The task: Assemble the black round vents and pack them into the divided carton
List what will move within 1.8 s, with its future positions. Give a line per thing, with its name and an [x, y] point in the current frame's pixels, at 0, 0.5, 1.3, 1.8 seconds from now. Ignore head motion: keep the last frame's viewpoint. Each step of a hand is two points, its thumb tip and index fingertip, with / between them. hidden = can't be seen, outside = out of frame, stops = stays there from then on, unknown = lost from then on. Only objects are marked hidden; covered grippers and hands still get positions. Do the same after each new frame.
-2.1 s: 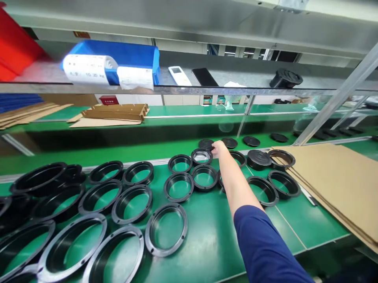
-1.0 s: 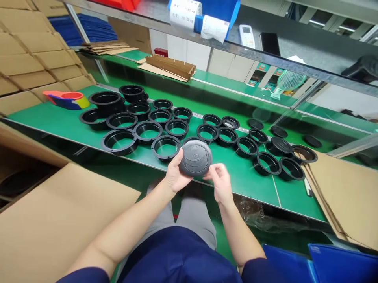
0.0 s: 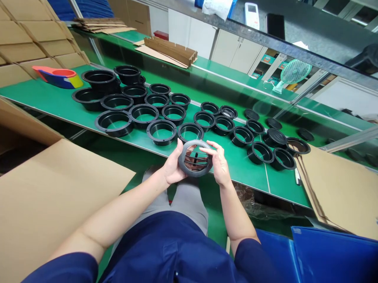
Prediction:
black round louvered vent: [196, 159] [199, 159] [210, 142] [193, 139]
black flanged vent ring: [190, 133] [190, 133] [190, 133] [189, 144]
left hand: [180, 139]/[202, 143] [186, 139]/[206, 145] [194, 146]/[191, 138] [184, 164]/[187, 152]
right hand: [216, 154]/[201, 150] [220, 154]/[203, 151] [201, 154]/[211, 132] [186, 153]/[191, 130]

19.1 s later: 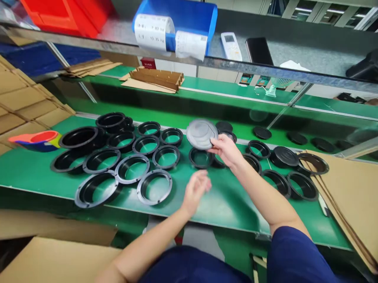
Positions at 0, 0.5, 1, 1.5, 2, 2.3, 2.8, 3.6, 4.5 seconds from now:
black round louvered vent: [202, 134] [187, 201] [179, 214] [170, 215] [186, 208] [197, 201] [183, 212] [176, 207] [171, 214]
black flanged vent ring: [155, 187] [155, 187] [155, 187] [155, 187] [155, 187] [162, 191] [180, 185] stops
left hand: [204, 181]/[207, 176] [175, 179]/[194, 180] [166, 188]/[187, 192] [161, 191]/[180, 195] [142, 200]/[137, 203] [158, 196]/[155, 187] [172, 192]/[186, 191] [163, 185]/[184, 185] [155, 196]/[173, 194]
right hand: [208, 136]/[215, 140] [206, 204]/[201, 192] [196, 204]/[182, 198] [175, 251]/[171, 211] [176, 236]/[183, 190] [187, 223]/[194, 185] [176, 252]/[188, 194] [202, 204]/[186, 191] [163, 245]/[165, 194]

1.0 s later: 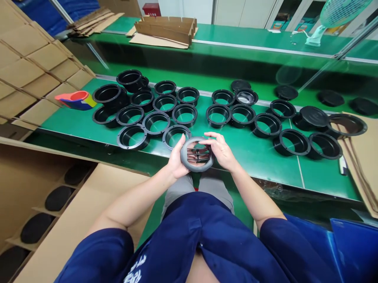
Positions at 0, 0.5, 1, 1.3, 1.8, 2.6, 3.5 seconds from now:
black round louvered vent: [197, 155] [190, 155] [203, 151] [212, 148] [201, 151] [195, 147] [192, 152]
black flanged vent ring: [176, 138] [176, 138] [176, 138] [181, 140] [197, 136] stops
left hand: [185, 135]/[204, 140] [181, 137]/[197, 142] [166, 144]/[162, 147] [178, 143]/[175, 137] [192, 135]/[203, 137] [183, 131]/[201, 133] [177, 137]/[191, 139]
right hand: [212, 145]/[199, 144] [195, 176]/[191, 151] [195, 169]/[200, 138] [203, 163]/[210, 136] [197, 175]/[205, 137] [219, 142]/[204, 135] [186, 170]/[186, 137]

